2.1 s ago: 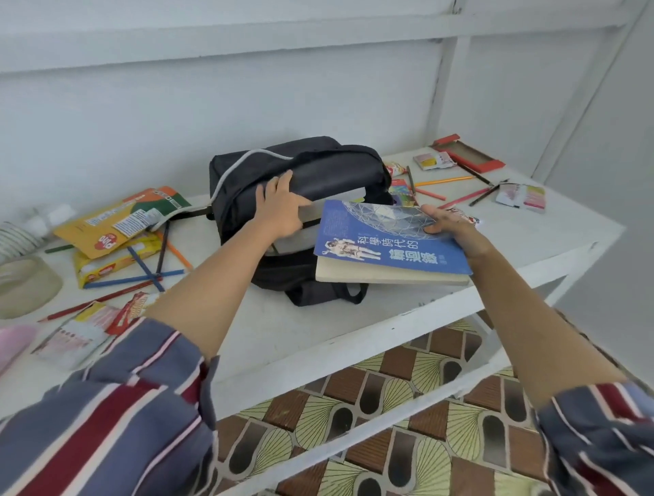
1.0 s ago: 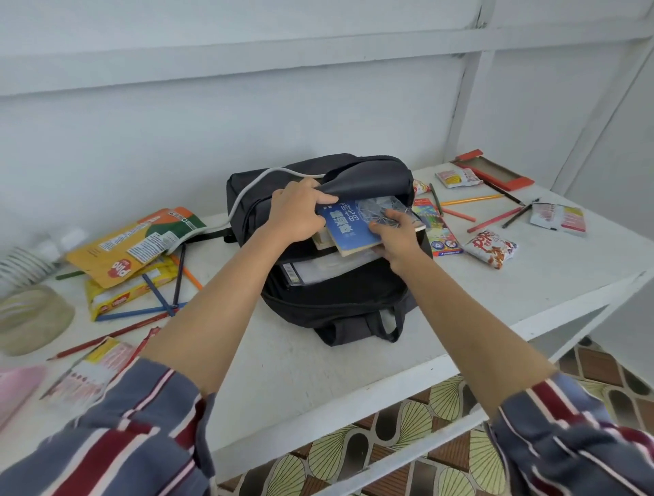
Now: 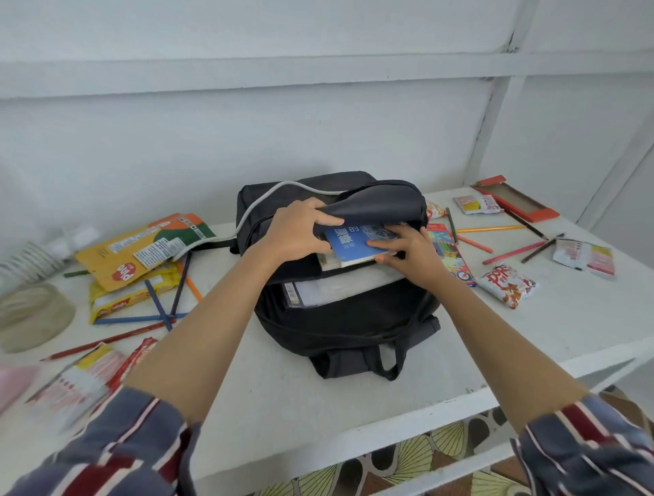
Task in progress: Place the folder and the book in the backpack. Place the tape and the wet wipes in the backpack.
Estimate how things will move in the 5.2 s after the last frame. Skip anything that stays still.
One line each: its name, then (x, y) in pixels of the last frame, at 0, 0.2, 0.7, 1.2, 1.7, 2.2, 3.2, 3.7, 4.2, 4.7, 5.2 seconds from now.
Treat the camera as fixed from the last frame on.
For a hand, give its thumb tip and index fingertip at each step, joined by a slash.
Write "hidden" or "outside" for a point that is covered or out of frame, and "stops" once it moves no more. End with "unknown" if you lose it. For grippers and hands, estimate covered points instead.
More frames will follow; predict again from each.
blue book: (360, 241) (359, 242) (351, 240) (346, 241) (345, 241) (343, 240) hidden hidden hidden hidden hidden
black backpack: (335, 266) (336, 266) (337, 268) (338, 269) (337, 268) (340, 270) (341, 251) stops
roll of clear tape: (33, 317) (33, 317) (33, 317) (33, 317) (33, 317) (33, 317) (33, 317) (33, 317) (20, 317) (12, 286) (191, 243)
left hand: (329, 243)/(343, 218) (337, 246)/(343, 218) (337, 244)/(342, 217) (337, 245)/(343, 219) (337, 247)/(342, 220) (336, 249)/(342, 223) (228, 253)/(223, 225) outside (1, 348)/(1, 304) outside (164, 280)/(155, 222)
right hand: (375, 255)/(369, 238) (365, 260)/(359, 240) (359, 250)/(352, 233) (351, 245)/(346, 229) (354, 248)/(349, 236) (356, 245)/(349, 234) (244, 269)/(227, 243) (52, 332)/(56, 284) (17, 352)/(31, 291) (6, 318)/(19, 263) (195, 283)/(200, 222)

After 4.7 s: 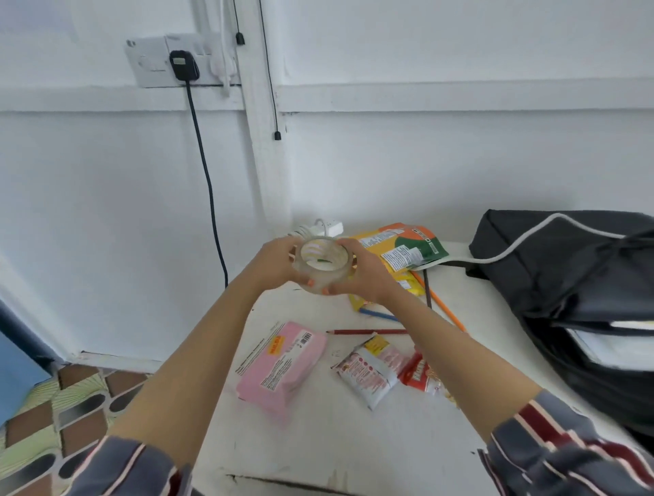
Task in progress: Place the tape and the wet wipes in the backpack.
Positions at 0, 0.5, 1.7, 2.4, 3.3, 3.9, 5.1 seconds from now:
black backpack: (582, 302) (582, 302) (640, 326) outside outside outside outside
roll of clear tape: (324, 264) (520, 267) (612, 325) (606, 314) hidden hidden hidden
pink wet wipes pack: (281, 364) (281, 364) (281, 364) (281, 364) (281, 364) (281, 364) (285, 340)
left hand: (313, 286)/(314, 251) (501, 300)/(485, 238) (593, 310)/(616, 277) (596, 314)/(619, 277) (599, 313)/(615, 290) (427, 331)/(423, 302) (275, 395)/(261, 320)
right hand: (323, 290)/(331, 246) (531, 310)/(541, 248) (619, 357)/(633, 306) (631, 373)/(604, 343) (606, 345)/(577, 312) (463, 352)/(445, 312) (304, 345)/(282, 300)

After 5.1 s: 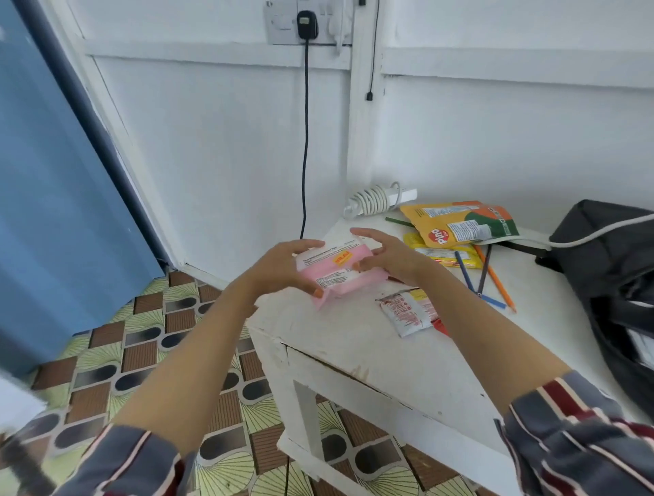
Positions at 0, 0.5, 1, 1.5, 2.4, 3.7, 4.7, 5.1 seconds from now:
black backpack: (613, 286) (613, 286) outside outside outside outside stops
pink wet wipes pack: (341, 269) (479, 288) outside outside outside (652, 308) outside outside
left hand: (325, 298)/(326, 245) (443, 303)/(466, 250) outside outside outside outside outside outside
right hand: (356, 271)/(346, 234) (504, 299)/(506, 260) outside outside outside outside/(639, 318) (649, 343)/(640, 305) (648, 331)/(635, 301)

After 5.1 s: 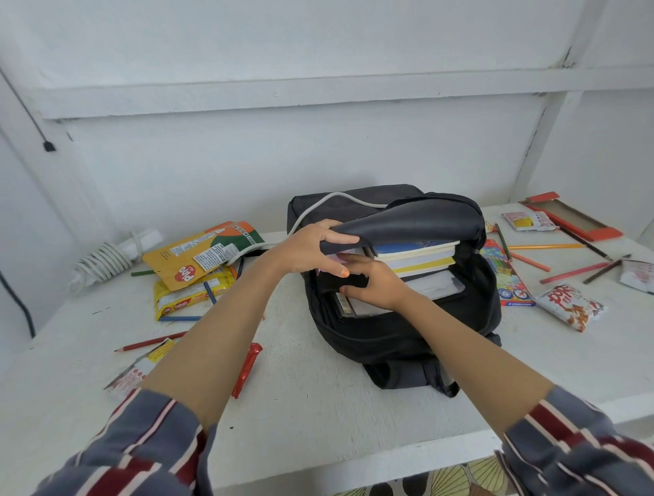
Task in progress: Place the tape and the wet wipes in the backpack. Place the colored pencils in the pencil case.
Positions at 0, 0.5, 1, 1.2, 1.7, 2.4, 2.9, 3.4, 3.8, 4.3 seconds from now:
black backpack: (396, 276) (396, 277) (391, 277) (388, 275) (369, 275) stops
colorful pencil box sleeve: (507, 274) (507, 274) (507, 274) (507, 274) (507, 274) (507, 274) (507, 274) (510, 267) (536, 255) (574, 227)
left hand: (348, 271)/(359, 236) (349, 272)/(360, 242) (358, 282)/(363, 270) (371, 271)/(374, 259) (486, 271)/(494, 249) (548, 260)/(534, 238) (500, 251)/(476, 232) (488, 261)/(472, 246) (504, 246)/(493, 231) (530, 221)/(524, 209)
right hand: (343, 288)/(331, 268) (344, 290)/(331, 269) (372, 302)/(356, 285) (388, 301)/(373, 284) (484, 287)/(473, 268) (592, 267)/(576, 249) (533, 264)/(516, 248) (519, 266)/(504, 252) (533, 260)/(520, 245) (560, 229)/(556, 212)

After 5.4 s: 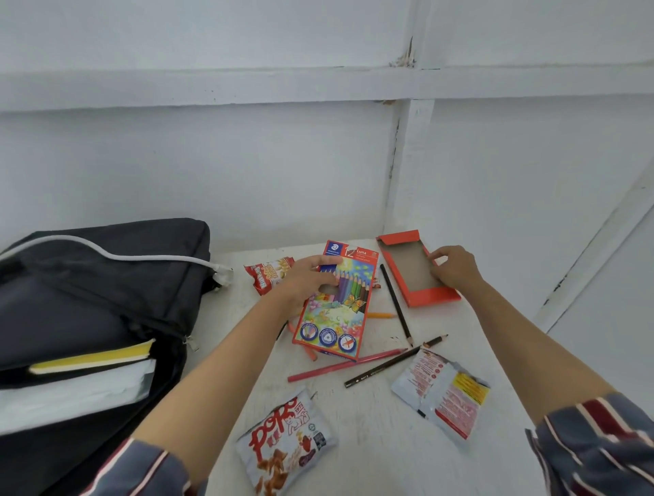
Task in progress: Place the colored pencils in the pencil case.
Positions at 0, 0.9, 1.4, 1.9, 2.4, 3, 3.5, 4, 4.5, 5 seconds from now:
colorful pencil box sleeve: (336, 299) (240, 394) (167, 475) (187, 454) (212, 440) (218, 427) (221, 420) (224, 416) (207, 423) (219, 430)
red cardboard pencil tray: (417, 269) (365, 214) (316, 263) (309, 265) (333, 277) (344, 279) (348, 278) (347, 279) (337, 276) (296, 279)
left hand: (338, 281)/(343, 263) (269, 332)/(281, 310) (235, 379)/(249, 356) (241, 362)/(249, 341) (260, 354)/(263, 343) (301, 369)/(280, 322) (314, 366)/(285, 286) (317, 359)/(291, 279) (309, 359)/(281, 281) (300, 345)/(258, 283)
right hand: (437, 270)/(429, 260) (362, 248)/(394, 212) (308, 294)/(355, 252) (301, 304)/(343, 255) (316, 317)/(374, 266) (358, 286)/(363, 279) (363, 285)/(370, 277) (340, 305)/(347, 297) (357, 289)/(368, 265) (307, 294)/(324, 279)

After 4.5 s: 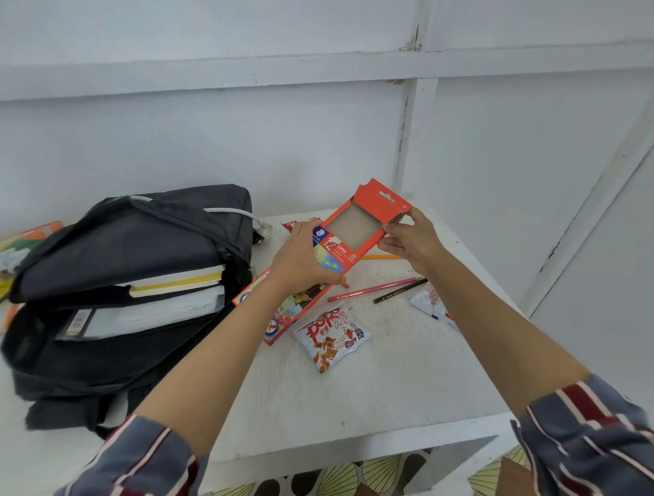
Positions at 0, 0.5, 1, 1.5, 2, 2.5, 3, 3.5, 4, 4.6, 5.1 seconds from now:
colorful pencil box sleeve: (294, 285) (300, 293) (287, 318) (275, 333) (265, 345) (285, 339) stops
red cardboard pencil tray: (364, 218) (329, 223) (299, 247) (294, 266) (291, 273) (301, 269) (301, 269) (298, 278) (292, 277) (295, 282) (295, 282)
white and red Popo snack packet: (331, 336) (331, 336) (331, 336) (331, 336) (346, 325) (416, 223) (415, 230) stops
salmon orange pencil: hidden (326, 268) (326, 268) (326, 268) (326, 268) (326, 268) (326, 268) (326, 268) (326, 268) (316, 256) (326, 262)
left hand: (347, 276)/(320, 221) (338, 267)/(301, 224) (326, 284)/(274, 249) (322, 297)/(267, 261) (314, 306)/(272, 267) (284, 265)/(292, 249) (278, 273)/(295, 254) (292, 265)/(294, 258) (269, 259)/(272, 247) (290, 238)/(302, 234) (313, 251)/(310, 252)
right hand: (381, 223)/(389, 207) (342, 229)/(352, 224) (339, 281)/(336, 262) (335, 329)/(319, 305) (348, 312)/(335, 298) (429, 221)/(436, 212) (428, 223)/(434, 215) (308, 276)/(298, 261) (302, 254)/(299, 247) (329, 240)/(336, 240) (330, 237)/(334, 229)

